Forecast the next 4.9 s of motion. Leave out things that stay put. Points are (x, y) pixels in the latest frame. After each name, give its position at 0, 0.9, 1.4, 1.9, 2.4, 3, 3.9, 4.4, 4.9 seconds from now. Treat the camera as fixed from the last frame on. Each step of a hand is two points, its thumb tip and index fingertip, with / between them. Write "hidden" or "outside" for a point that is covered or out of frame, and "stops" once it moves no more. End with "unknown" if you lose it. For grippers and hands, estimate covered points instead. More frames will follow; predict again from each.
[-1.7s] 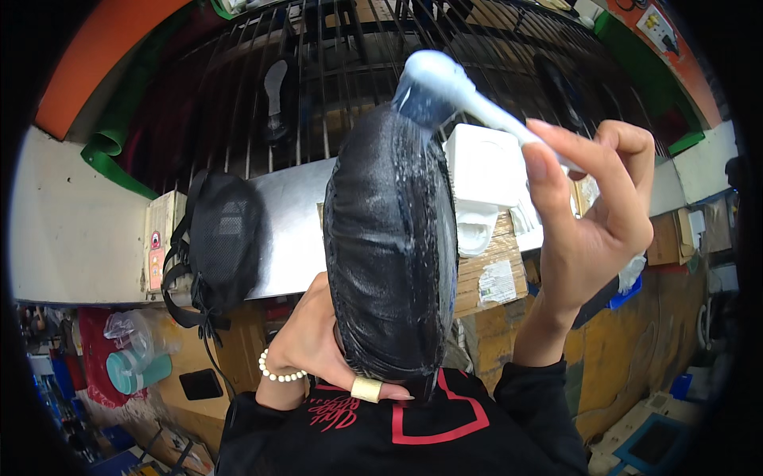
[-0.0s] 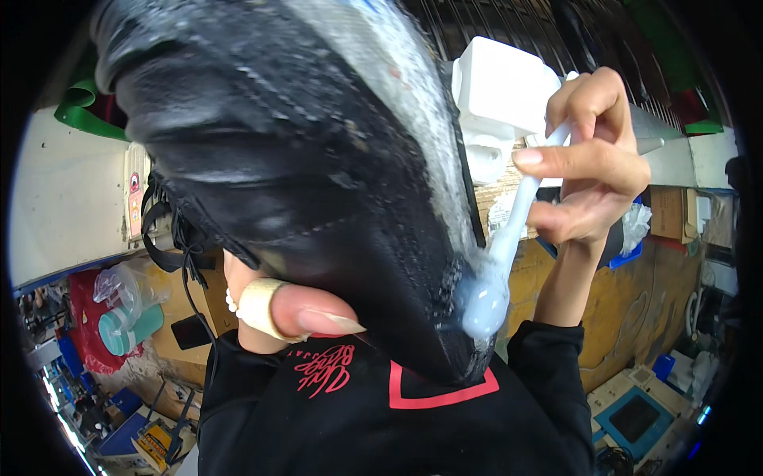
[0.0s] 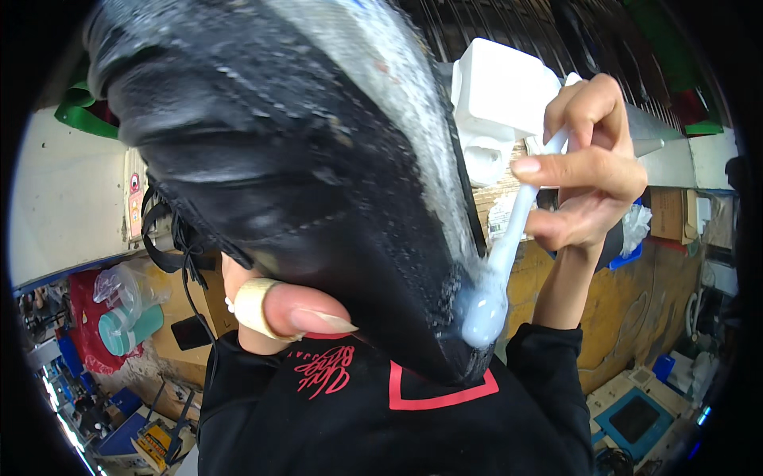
black leather shoe on a teal last: (312, 178) (263, 154) (285, 171) (329, 207) (338, 250) (369, 287) (412, 303) (413, 300) (226, 166)
white glue-coated toothbrush: (516, 221) (485, 152) (503, 188) (486, 203) (405, 190) (380, 198) (408, 214) (448, 214) (519, 154)
left hand: (329, 294)/(315, 202) (190, 201)/(216, 150) (143, 240)/(203, 146) (195, 153)/(261, 110) (286, 172)/(356, 167) (343, 253)/(419, 231) (419, 351)/(490, 262) (410, 387)/(491, 259) (137, 312)/(100, 111)
right hand: (503, 239)/(520, 166) (488, 167)/(502, 112) (512, 207)/(510, 143) (495, 230)/(481, 163) (409, 229)/(381, 158) (385, 216)/(366, 170) (416, 221)/(404, 185) (451, 231)/(442, 195) (513, 163)/(532, 155)

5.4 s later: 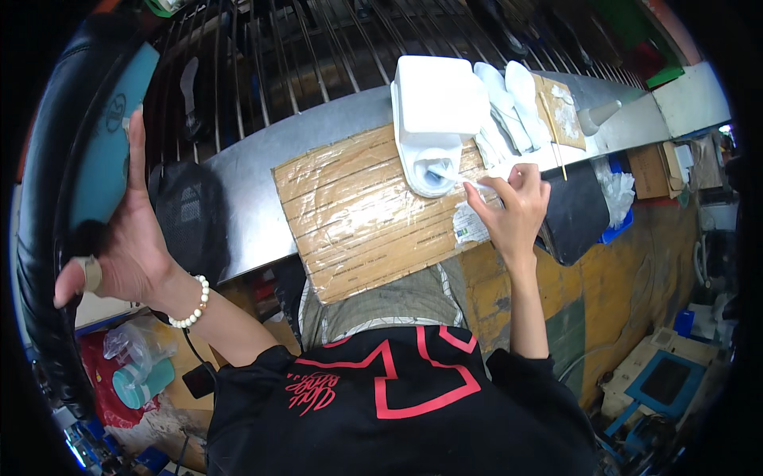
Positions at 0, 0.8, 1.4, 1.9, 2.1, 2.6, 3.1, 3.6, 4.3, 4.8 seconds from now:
black leather shoe on a teal last: (78, 190) (184, 168) (261, 160) (264, 171) (243, 191) (251, 216) (219, 204) (228, 226) (274, 219) (276, 220)
white glue-coated toothbrush: (467, 182) (375, 184) (396, 14) (429, 139) (436, 179) (401, 132) (387, 162) (403, 173) (380, 139) (419, 205)
left hand: (61, 275)/(53, 150) (187, 185)/(117, 173) (269, 220)/(223, 157) (276, 215)/(239, 138) (246, 229)/(180, 147) (264, 176)/(160, 174) (242, 160)/(138, 173) (226, 172)/(135, 174) (272, 163)/(152, 128) (267, 163)/(147, 119)
right hand: (473, 187)/(489, 182) (359, 222)/(377, 147) (382, 51)/(418, 4) (407, 181)/(421, 88) (418, 228)/(421, 127) (385, 174)/(395, 125) (377, 187)/(390, 132) (386, 213)/(387, 139) (373, 175)/(383, 122) (398, 238)/(388, 170)

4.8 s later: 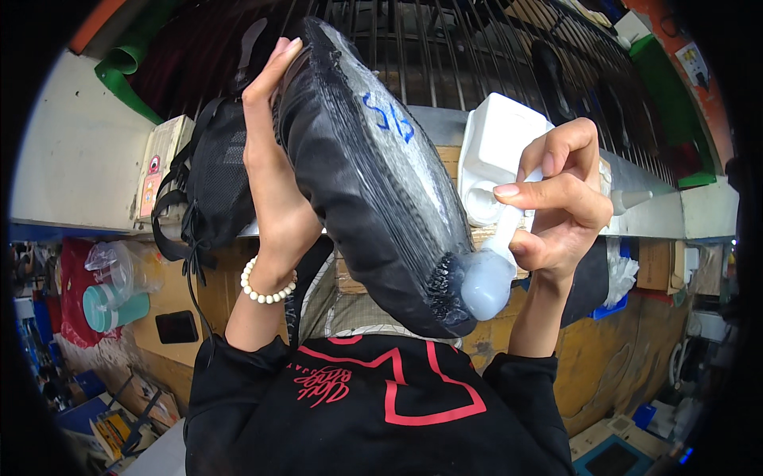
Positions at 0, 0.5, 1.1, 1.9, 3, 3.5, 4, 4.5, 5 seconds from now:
black leather shoe on a teal last: (372, 190) (389, 221) (395, 250) (367, 268) (366, 49) hidden hidden hidden hidden
white glue-coated toothbrush: (508, 224) (464, 194) (441, 176) (358, 164) (606, 218) (612, 197) (607, 213) (601, 233) (599, 216)
left hand: (378, 136)/(283, 34) (407, 220)/(377, 124) (429, 285)/(426, 192) (355, 285)/(361, 214) (343, 62)/(357, 61) (525, 23)/(534, 36) (565, 210)/(572, 189) (572, 207)/(583, 186) (573, 210)/(567, 194)
right hand: (475, 246)/(497, 186) (434, 227)/(447, 155) (433, 208)/(439, 145) (391, 178)/(391, 155) (609, 224)/(590, 215) (610, 209)/(602, 194) (603, 225)/(610, 210) (591, 249)/(603, 233) (598, 231)/(604, 214)

